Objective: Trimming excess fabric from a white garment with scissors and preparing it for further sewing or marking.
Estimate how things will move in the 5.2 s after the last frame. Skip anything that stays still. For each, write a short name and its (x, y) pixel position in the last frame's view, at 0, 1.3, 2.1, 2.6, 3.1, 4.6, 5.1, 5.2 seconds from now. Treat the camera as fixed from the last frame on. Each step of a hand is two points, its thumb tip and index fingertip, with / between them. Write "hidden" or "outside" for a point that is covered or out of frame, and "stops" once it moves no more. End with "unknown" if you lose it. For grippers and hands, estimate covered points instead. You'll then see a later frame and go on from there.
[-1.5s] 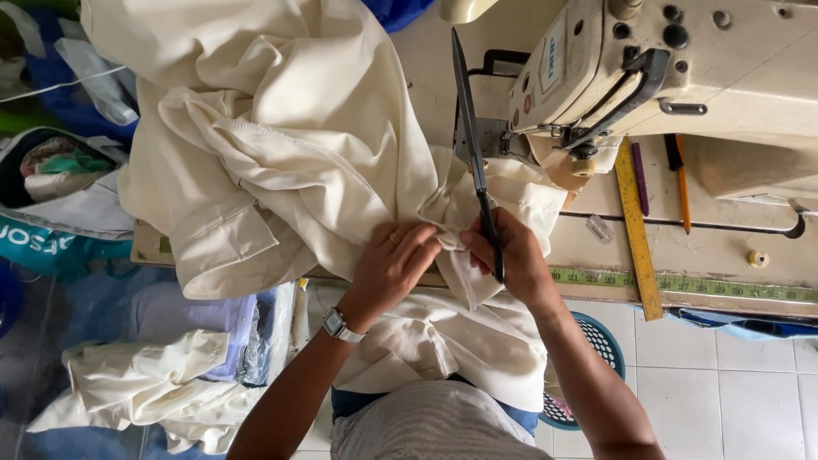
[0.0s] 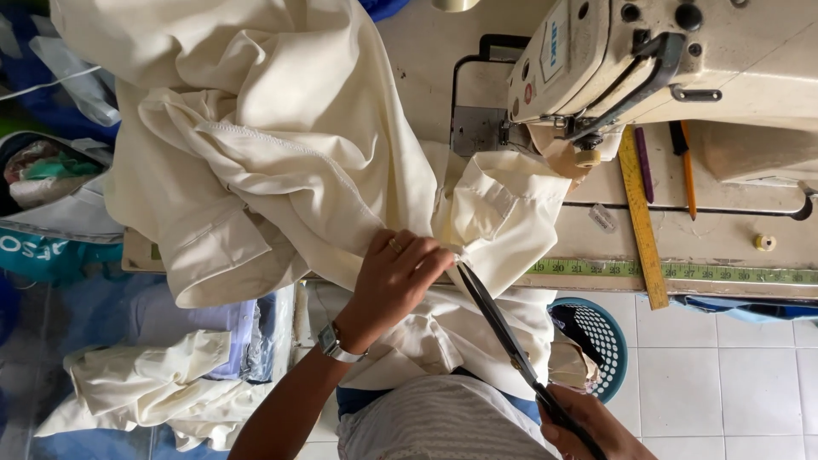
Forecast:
black tailor's scissors: (521, 364) (517, 379) (510, 375) (518, 324) (514, 312) (512, 339) stops
white shirt with logo patch: (275, 147) (284, 163) (290, 159) (274, 166) (270, 167) (288, 151) (269, 154) (269, 155)
left hand: (441, 252)/(443, 256) (449, 285)/(455, 286) (446, 289)/(452, 293) (425, 208)/(431, 192) (433, 228)/(431, 201) (439, 231)/(444, 235) (440, 239)/(441, 234) (440, 237)/(439, 236)
right hand: (536, 422)/(531, 415) (524, 436)/(545, 447) (525, 434)/(534, 438) (545, 376)/(554, 404) (521, 355)/(523, 385) (510, 390)/(524, 412) (507, 392)/(511, 400) (511, 391)/(515, 401)

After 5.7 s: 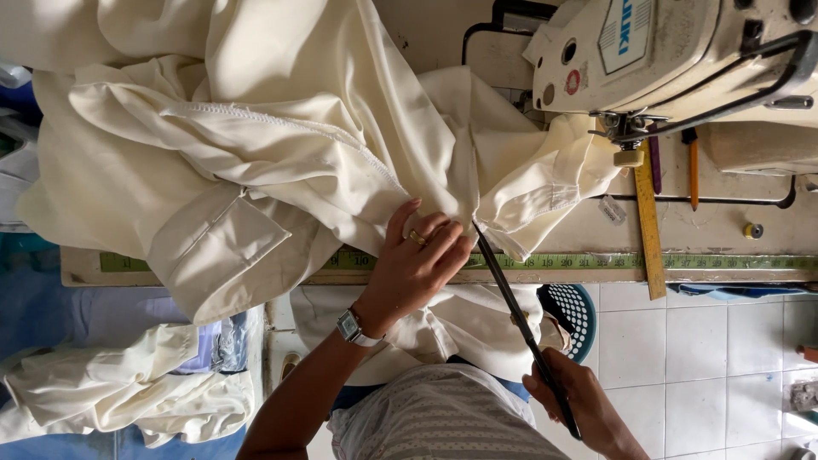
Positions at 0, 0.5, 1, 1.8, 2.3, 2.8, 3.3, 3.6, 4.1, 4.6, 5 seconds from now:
black tailor's scissors: (523, 327) (513, 316) (506, 314) (499, 292) (496, 288) (491, 270) (493, 271) (499, 268) (495, 270) (494, 275) (489, 280)
white shirt with logo patch: (256, 141) (246, 143) (251, 141) (261, 140) (269, 139) (276, 133) (281, 131) (279, 132) (277, 130) (273, 134) (256, 143)
left hand: (461, 236)/(465, 237) (464, 250)/(469, 251) (466, 248)/(471, 252) (473, 259)/(481, 260) (474, 260)/(484, 262) (478, 262)/(479, 271) (481, 265)/(482, 271) (480, 263)/(483, 269) (483, 269)/(482, 273) (483, 272)/(482, 274) (467, 291)/(473, 284)
right hand: (527, 374)/(540, 391) (511, 367)/(517, 383) (501, 364)/(504, 381) (496, 346)/(501, 360) (489, 340)/(498, 357) (486, 326)/(491, 342) (486, 325)/(495, 340) (493, 323)/(499, 336) (494, 327)/(499, 341) (493, 330)/(498, 343) (488, 338)/(493, 348)

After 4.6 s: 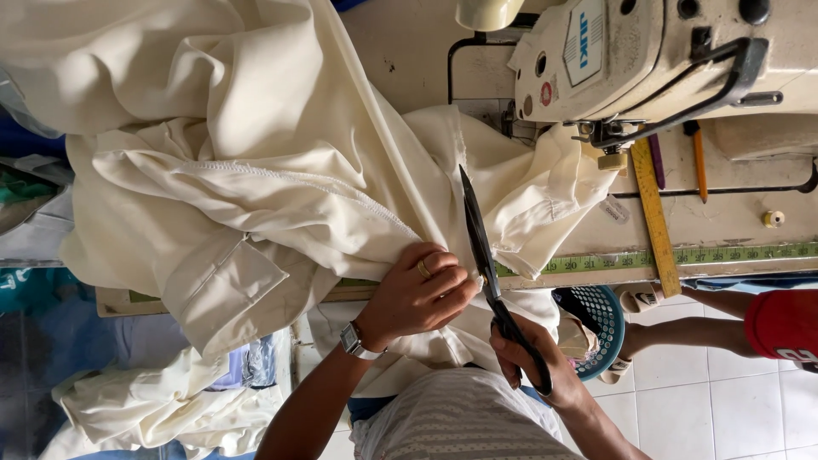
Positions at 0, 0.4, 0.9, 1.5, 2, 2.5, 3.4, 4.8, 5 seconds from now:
white shirt with logo patch: (262, 169) (247, 178) (234, 193) (228, 197) (216, 197) (210, 198) stops
left hand: (472, 282)/(471, 285) (459, 301)/(464, 295) (410, 198)/(422, 207) (404, 201)/(415, 210) (411, 202)/(413, 213) (412, 205)/(414, 218) (414, 211)/(416, 222) (415, 220)/(416, 227) (416, 219)/(416, 227)

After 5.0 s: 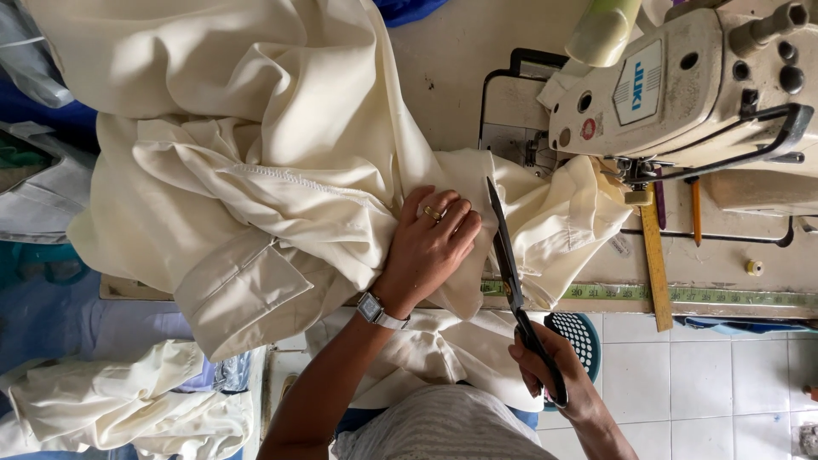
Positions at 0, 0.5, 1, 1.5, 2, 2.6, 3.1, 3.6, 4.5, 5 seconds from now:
black tailor's scissors: (514, 294) (512, 291) (508, 289) (506, 277) (504, 278) (505, 278) (505, 281) (504, 282) (505, 283) (506, 289)
left hand: (466, 215)/(468, 222) (465, 217)/(469, 224) (466, 221)/(469, 226) (468, 226)/(470, 230) (471, 237)/(474, 236) (481, 243)/(480, 245) (479, 249)/(482, 249) (474, 250)/(480, 252) (475, 251)/(482, 253) (471, 258)/(480, 260)
right hand: (511, 347)/(522, 360) (509, 344)/(521, 358) (507, 343)/(516, 355) (503, 332)/(512, 349) (501, 330)/(508, 349) (504, 332)/(509, 348) (502, 335)/(508, 349) (500, 337)/(508, 350) (499, 337)/(509, 355) (500, 342)/(513, 360)

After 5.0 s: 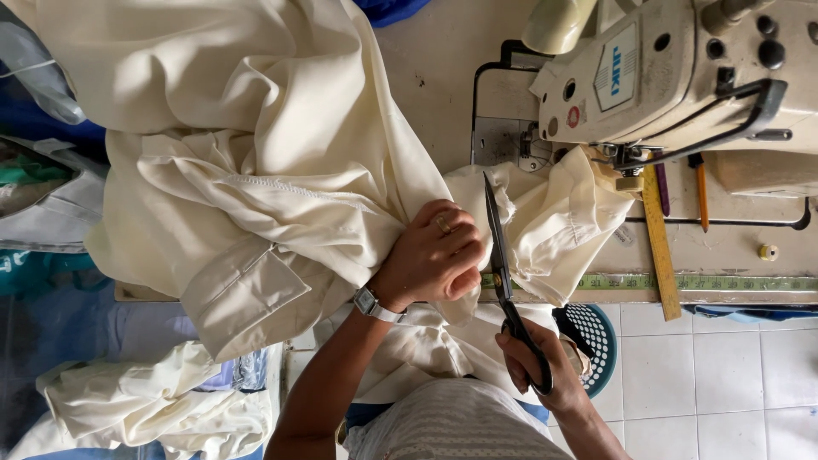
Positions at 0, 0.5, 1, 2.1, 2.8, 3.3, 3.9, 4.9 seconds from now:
black tailor's scissors: (502, 282) (555, 308) (597, 298) (503, 307) (497, 298) (498, 297) (504, 287) (730, 214)
white shirt with logo patch: (268, 176) (280, 170) (291, 169) (300, 158) (290, 160) (289, 161) (292, 160) (334, 214)
left hand: (462, 253)/(470, 254) (451, 192)/(457, 184) (492, 194)/(498, 195) (506, 191)/(491, 189) (500, 187)/(496, 172) (501, 188)/(497, 171) (504, 193)/(499, 170) (321, 287)/(308, 264)
right hand: (498, 335)/(511, 353) (549, 359)/(554, 374) (587, 342)/(592, 360) (494, 365)/(505, 370) (485, 351)/(496, 362) (486, 349)/(498, 360) (492, 336)/(505, 349) (703, 241)/(738, 244)

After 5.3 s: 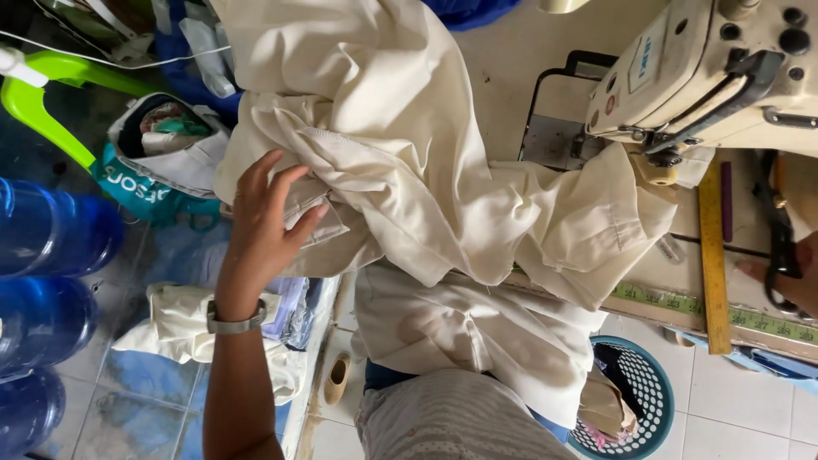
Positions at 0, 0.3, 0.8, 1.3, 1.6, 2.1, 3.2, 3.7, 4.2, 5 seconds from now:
black tailor's scissors: (777, 224) (763, 220) (763, 263) stops
white shirt with logo patch: (364, 147) (364, 147) (364, 147) (364, 147) (364, 147) (355, 199) (378, 203) (374, 261) (466, 339) (490, 372)
small white fabric piece: (597, 227) (597, 227) (601, 199) (749, 186) (692, 210) stops
left hand: (324, 209)/(307, 174) (302, 165)/(299, 152) (306, 157)/(309, 151) (292, 160)/(281, 137) (336, 232)/(284, 171) (154, 271)/(147, 258) (270, 195)/(240, 159) (307, 171)/(290, 147) (314, 285)/(327, 249) (389, 408)/(394, 392)
right hand: (742, 268)/(793, 266) (744, 280)/(782, 263) (585, 241)/(586, 227) (767, 218)/outside (530, 246)/(525, 215) (566, 96)/(563, 113) (623, 321)/(628, 264) (422, 318)/(431, 291) (632, 319)/(642, 308) (467, 435)/(456, 427)

